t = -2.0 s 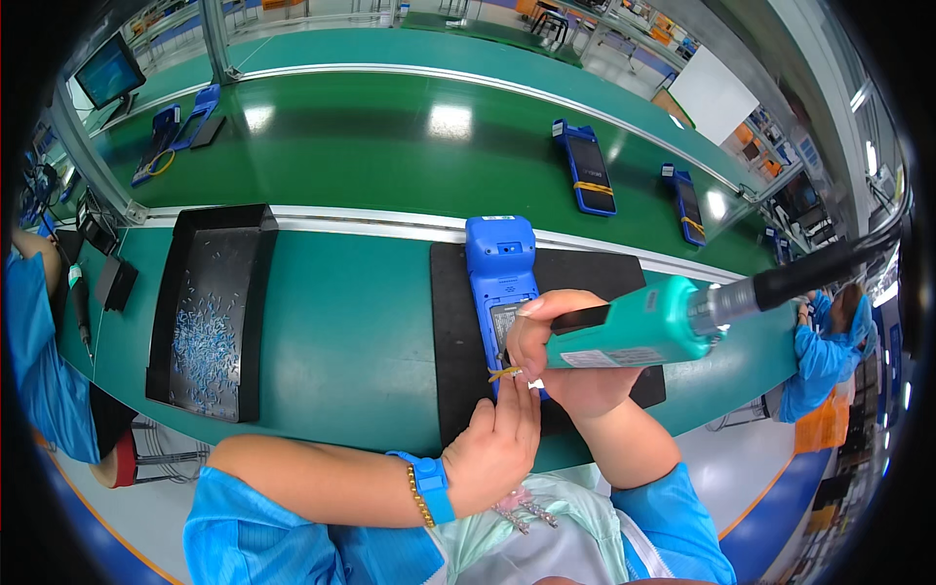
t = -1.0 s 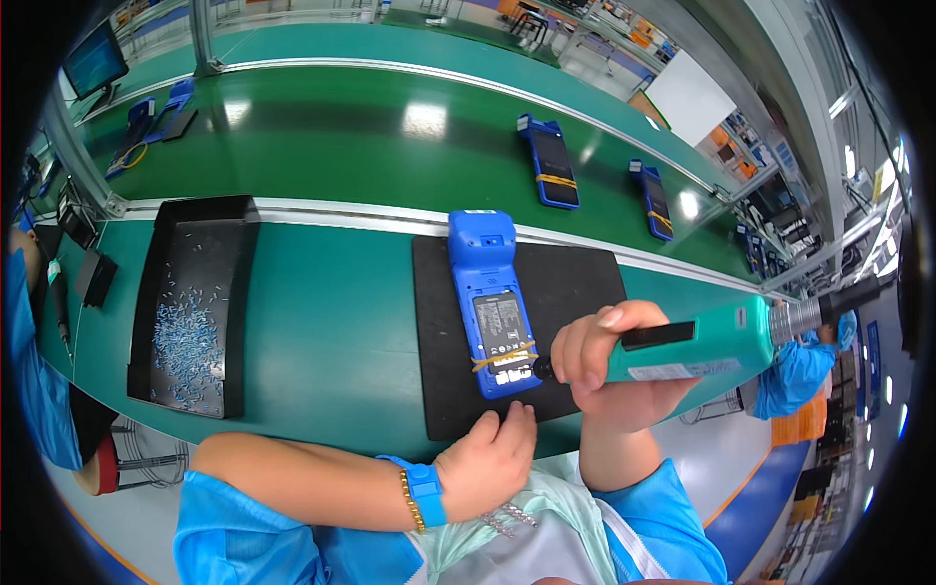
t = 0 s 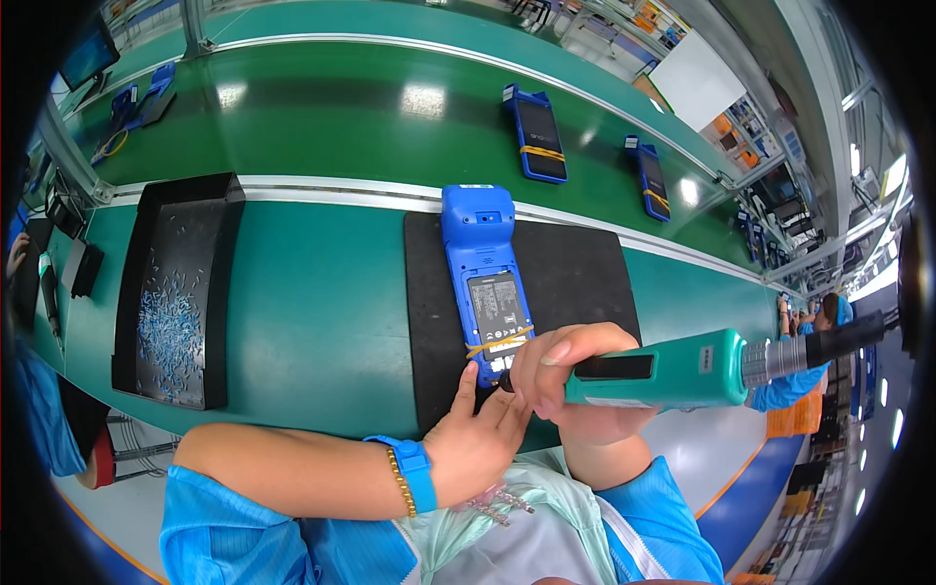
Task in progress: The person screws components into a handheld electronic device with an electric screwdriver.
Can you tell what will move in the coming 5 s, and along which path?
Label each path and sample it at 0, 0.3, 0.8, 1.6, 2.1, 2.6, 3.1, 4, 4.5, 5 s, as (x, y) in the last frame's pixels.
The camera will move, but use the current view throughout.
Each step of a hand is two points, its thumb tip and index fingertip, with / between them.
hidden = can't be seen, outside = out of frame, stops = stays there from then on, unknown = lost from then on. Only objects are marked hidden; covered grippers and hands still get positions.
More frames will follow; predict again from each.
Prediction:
teal electric screwdriver: (651, 373) (647, 379) (643, 397) (718, 346) (687, 345) (688, 348) (686, 363) (728, 345) (795, 239) (793, 237)
blue handheld terminal with rubber band: (488, 282) (488, 282) (488, 282) (488, 282) (488, 282) (488, 282) (488, 282) (488, 282) (505, 285) (510, 284)
left hand: (499, 445)/(522, 401) (499, 448)/(516, 407) (497, 454)/(518, 410) (506, 445)/(528, 402) (500, 448)/(516, 397) (501, 449)/(516, 399) (500, 449)/(517, 398) (500, 446)/(518, 397) (502, 391)/(523, 373) (481, 382)/(493, 368)
right hand: (686, 385)/(544, 354) (675, 385)/(536, 360) (595, 402)/(517, 380) (751, 365)/(649, 328) (721, 355)/(601, 328) (719, 363)/(600, 329) (702, 366)/(594, 337) (763, 363)/(653, 318) (812, 266)/(758, 208) (820, 264)/(756, 218)

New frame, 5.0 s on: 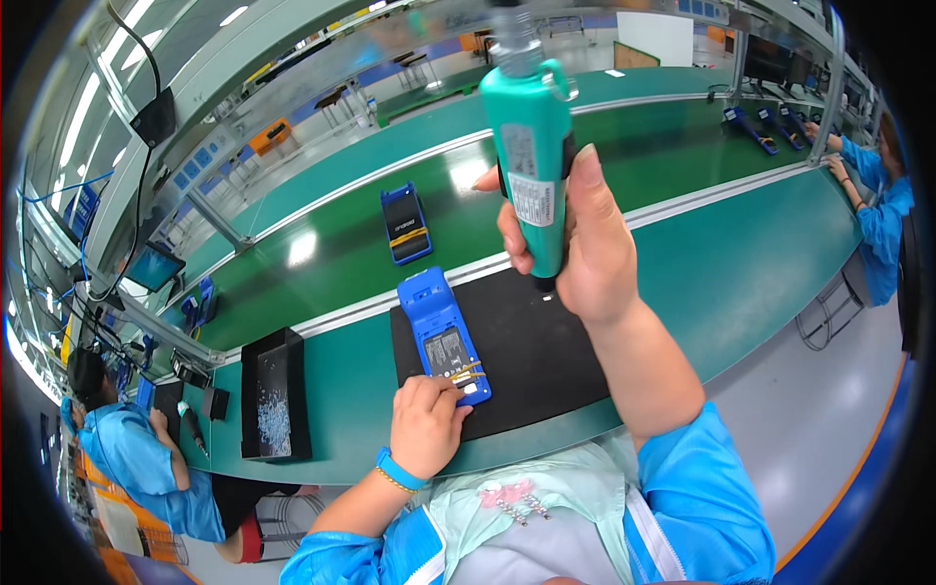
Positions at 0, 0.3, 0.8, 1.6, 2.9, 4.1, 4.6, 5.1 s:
teal electric screwdriver: (532, 168) (499, 247) (492, 241) (509, 217) (489, 243) (565, 259) (576, 281) (564, 288)
blue handheld terminal with rubber band: (442, 335) (441, 338) (439, 338) (418, 325) (421, 200) stops
blue handheld terminal with rubber band: (537, 174) (537, 174) (537, 174) (537, 174) (519, 170) (492, 341) (493, 331) (496, 331)
left hand: (465, 410)/(461, 397) (459, 413)/(454, 397) (459, 413)/(453, 399) (432, 371)/(386, 327) (511, 194)/(464, 175) (496, 420)/(486, 382) (525, 428)/(520, 387) (522, 425)/(523, 388)
right hand: (601, 151)/(488, 192) (494, 266)/(527, 237) (489, 262)/(520, 240) (513, 235)/(538, 207) (480, 270)/(513, 220) (620, 246)/(514, 268) (612, 292)/(511, 298) (583, 292)/(504, 310)

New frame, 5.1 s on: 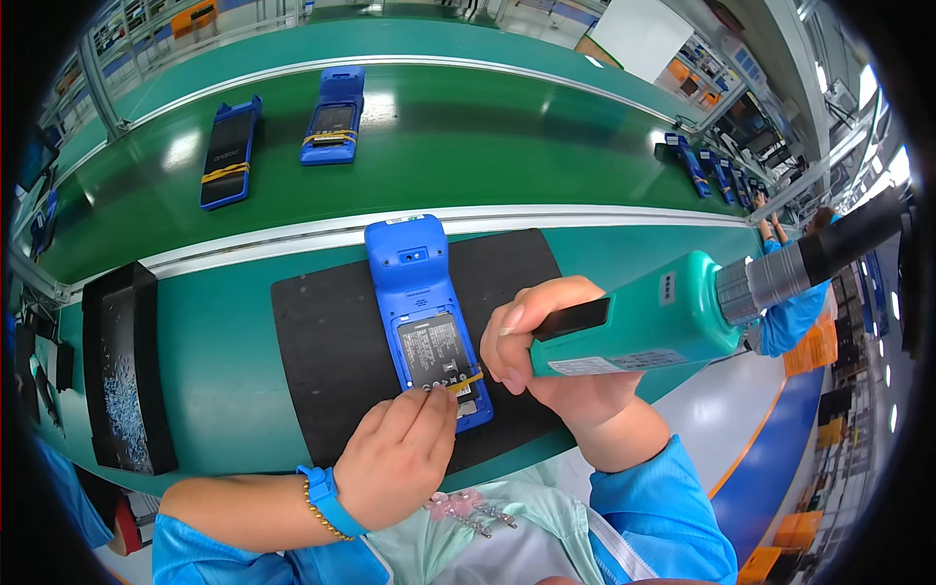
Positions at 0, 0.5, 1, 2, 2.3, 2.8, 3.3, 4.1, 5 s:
teal electric screwdriver: (632, 326) (622, 331) (630, 333) (627, 331) (625, 352) (635, 307) (664, 297) (554, 342) (540, 346)
blue handheld terminal with rubber band: (426, 322) (427, 321) (429, 321) (431, 321) (433, 319) (450, 319) (460, 317) (438, 316) (440, 315)
right hand: (664, 342)/(501, 325) (611, 355)/(503, 325) (663, 346)/(493, 333) (587, 358)/(514, 334) (551, 367)/(494, 348) (688, 344)/(554, 272) (708, 316)/(560, 269) (656, 360)/(419, 331) (635, 356)/(415, 336)

